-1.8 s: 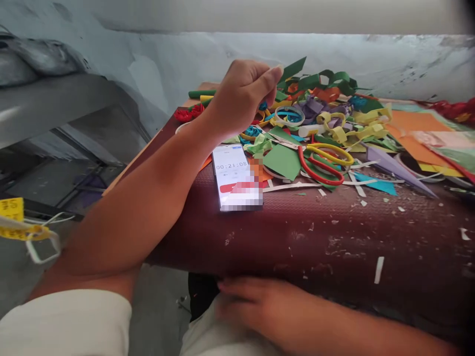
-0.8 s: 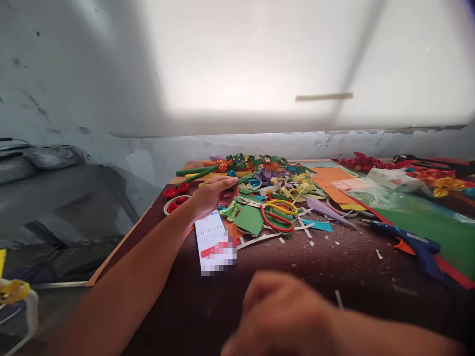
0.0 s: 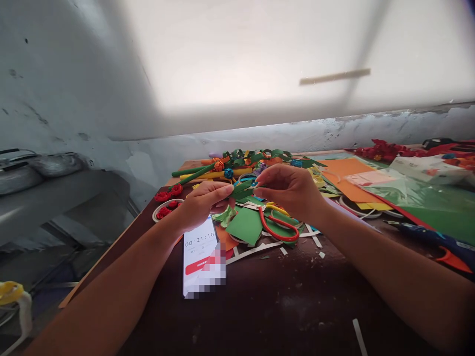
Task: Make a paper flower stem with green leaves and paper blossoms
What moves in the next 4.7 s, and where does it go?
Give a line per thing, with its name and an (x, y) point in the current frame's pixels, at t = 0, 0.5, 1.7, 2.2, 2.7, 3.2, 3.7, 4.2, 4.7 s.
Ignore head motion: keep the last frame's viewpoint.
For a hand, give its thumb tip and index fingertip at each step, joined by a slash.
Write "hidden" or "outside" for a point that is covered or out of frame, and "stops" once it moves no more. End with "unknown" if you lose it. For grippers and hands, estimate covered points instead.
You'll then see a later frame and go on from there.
left hand: (238, 186)/(224, 205) (239, 194)/(235, 212) (244, 196)/(235, 211) (245, 196)/(239, 212) (244, 202)/(236, 213) (233, 188)/(241, 172) (231, 194)/(246, 191) (239, 192)/(239, 184) (241, 190)/(235, 183)
right hand: (254, 195)/(258, 184) (257, 192)/(256, 174) (250, 190)/(251, 181) (248, 194)/(250, 192) (250, 196)/(248, 184) (259, 186)/(261, 181) (248, 197)/(249, 187) (252, 189)/(250, 179) (255, 184)/(255, 178)

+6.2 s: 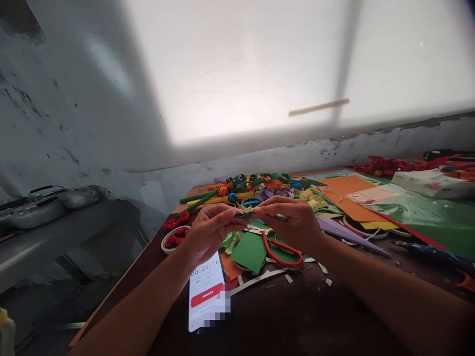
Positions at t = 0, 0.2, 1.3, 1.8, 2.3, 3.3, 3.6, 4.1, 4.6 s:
dark green paper leaf strip: (244, 215) (243, 214) (248, 221) (249, 225) (242, 218) (222, 189) (225, 190) (227, 192) (241, 200)
thin white tape roll: hidden hidden hidden hidden hidden hidden (253, 200) (253, 210) (250, 233)
left hand: (238, 214)/(240, 213) (247, 225)/(249, 212) (241, 226)/(247, 229) (247, 228)/(247, 235) (241, 223)/(240, 233) (218, 196)/(217, 211) (221, 198)/(220, 212) (224, 201)/(225, 215) (233, 211)/(234, 225)
right hand: (257, 217)/(253, 217) (255, 218)/(250, 220) (253, 222)/(252, 226) (257, 227)/(255, 233) (246, 217)/(247, 215) (248, 213)/(250, 211) (255, 197)/(246, 193) (246, 202)/(245, 203) (238, 215)/(247, 197)

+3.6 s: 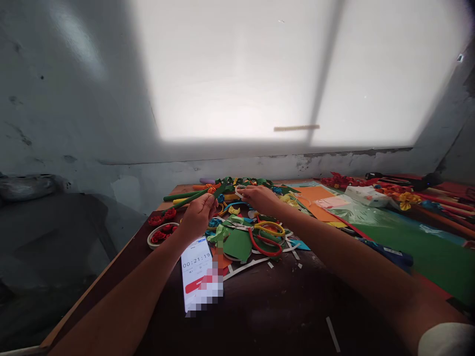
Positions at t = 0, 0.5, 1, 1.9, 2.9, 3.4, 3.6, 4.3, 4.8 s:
dark green paper leaf strip: (221, 189) (224, 191) (238, 197) (239, 198) (238, 198) (239, 199) (240, 198) (242, 199) (240, 202)
thin white tape roll: (242, 201) (245, 208) (245, 224) (247, 226) (247, 229) (247, 228) (247, 229) (247, 230) (251, 229)
left hand: (218, 195)/(215, 209) (222, 198)/(220, 211) (230, 207)/(230, 219) (234, 208)/(233, 222) (232, 208)/(230, 221) (234, 208)/(232, 222) (235, 209)/(233, 223) (237, 206)/(240, 205) (240, 211)/(238, 212)
right hand: (244, 198)/(236, 194) (239, 201)/(237, 201) (236, 209)/(243, 195) (237, 209)/(244, 184) (237, 209)/(238, 187) (236, 210)/(238, 189) (235, 209)/(234, 203) (237, 206)/(239, 210) (235, 214)/(240, 215)

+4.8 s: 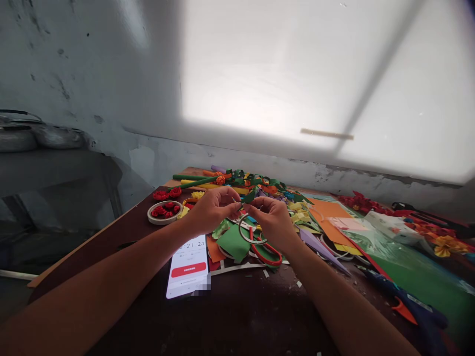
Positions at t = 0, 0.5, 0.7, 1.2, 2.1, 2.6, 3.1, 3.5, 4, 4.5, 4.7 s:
dark green paper leaf strip: (249, 197) (236, 213) (236, 213) (235, 213) (236, 212) (237, 212) (242, 208) (242, 203) (242, 210) (243, 203) (243, 199)
left hand: (247, 206)/(244, 206) (249, 205)/(239, 211) (250, 208)/(239, 212) (244, 204)/(241, 211) (245, 202)/(241, 208) (245, 202)/(241, 209) (252, 209)/(246, 206) (250, 204)/(243, 194) (243, 210)/(252, 212) (248, 210)/(253, 202) (245, 207)/(248, 192)

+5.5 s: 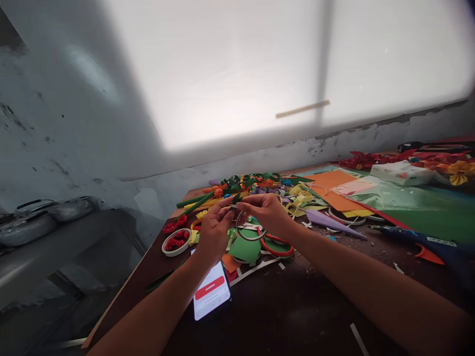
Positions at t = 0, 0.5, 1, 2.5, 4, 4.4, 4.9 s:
dark green paper leaf strip: (237, 200) (236, 202) (232, 215) hidden (239, 214) (234, 207) (236, 211)
left hand: (239, 210)/(236, 196) (242, 211)/(236, 195) (233, 204)/(234, 212) (238, 221)/(241, 212) (247, 217)/(245, 212) (244, 212)/(244, 216) (240, 217)/(237, 223)
right hand: (234, 207)/(233, 210) (235, 208)/(235, 211) (234, 216)/(234, 217) (244, 225)/(243, 225) (244, 215)/(241, 213) (243, 211)/(242, 215) (243, 215)/(239, 218)

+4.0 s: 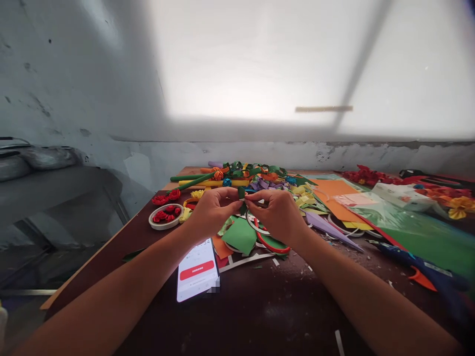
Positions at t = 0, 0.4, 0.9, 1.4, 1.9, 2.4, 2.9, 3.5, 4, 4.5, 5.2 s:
dark green paper leaf strip: (242, 200) (239, 191) (241, 196) (241, 196) (239, 204) (239, 203) (238, 196) (232, 195) (236, 195) (239, 200) (240, 194)
thin white tape roll: (259, 221) (255, 210) (259, 209) (259, 210) (260, 209) (258, 207) (267, 204) (257, 186) (249, 194) hidden hidden
left hand: (253, 205)/(250, 199) (251, 199)/(248, 204) (246, 203)/(239, 209) (240, 201)/(237, 211) (243, 194)/(235, 209) (244, 197)/(238, 207) (239, 192)/(236, 202) (237, 189)/(235, 190) (239, 193)/(237, 200) (242, 198)/(238, 208) (242, 200)/(237, 192)
right hand: (247, 202)/(243, 200) (248, 198)/(244, 202) (247, 202)/(243, 204) (246, 206)/(243, 209) (245, 203)/(246, 206) (244, 202)/(245, 207) (260, 185)/(259, 178) (262, 180)/(254, 172) (249, 191)/(247, 184) (240, 203)/(240, 207) (250, 195)/(248, 192)

